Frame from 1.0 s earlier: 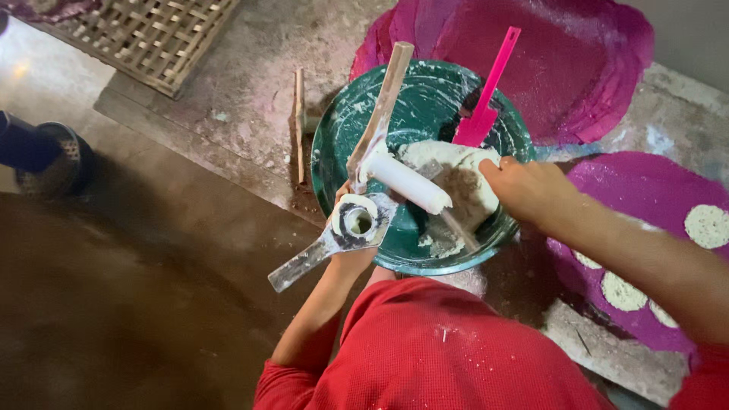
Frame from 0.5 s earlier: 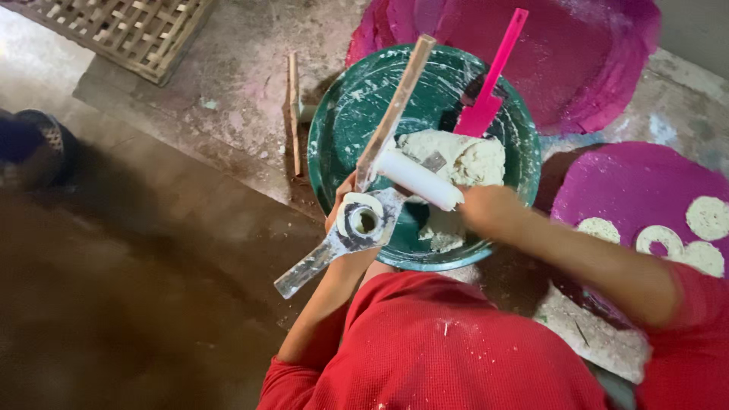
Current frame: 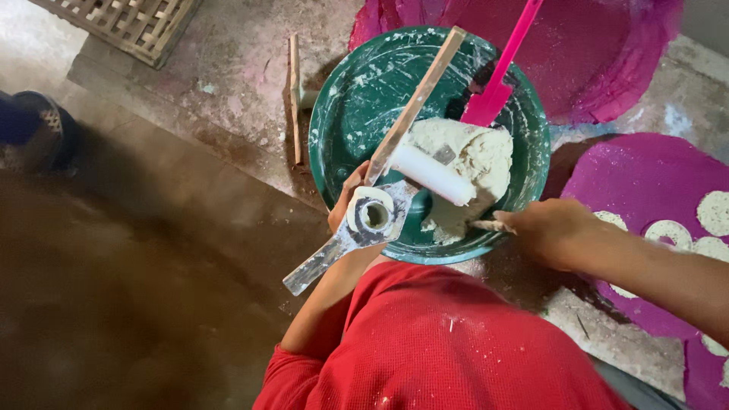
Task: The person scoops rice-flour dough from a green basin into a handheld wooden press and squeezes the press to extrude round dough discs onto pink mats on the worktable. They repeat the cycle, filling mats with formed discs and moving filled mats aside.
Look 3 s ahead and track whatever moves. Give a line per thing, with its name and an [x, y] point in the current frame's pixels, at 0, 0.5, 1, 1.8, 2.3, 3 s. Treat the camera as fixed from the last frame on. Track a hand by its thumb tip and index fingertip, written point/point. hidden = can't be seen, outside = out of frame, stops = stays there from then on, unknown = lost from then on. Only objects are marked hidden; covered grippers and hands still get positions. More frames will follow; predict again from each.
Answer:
dough press with wooden-handled plunger: [372, 208] [373, 206] [375, 199] [420, 183] [376, 134] [395, 145]
flat metal dough knife: [487, 225] [468, 234] [467, 223] [443, 193] [423, 167] [456, 167]
small portion of white dough: [447, 227] [444, 230] [448, 219] [427, 189] [379, 129] [403, 149]
left hand: [398, 199]/[365, 163] [395, 194]/[367, 160] [398, 193]/[369, 158] [440, 209]/[436, 169] [395, 139]/[376, 93] [403, 140]/[380, 82]
right hand: [518, 229]/[507, 221] [521, 240]/[518, 238] [499, 229]/[504, 232] [462, 218]/[455, 201] [447, 200]/[434, 166] [496, 178]/[486, 172]

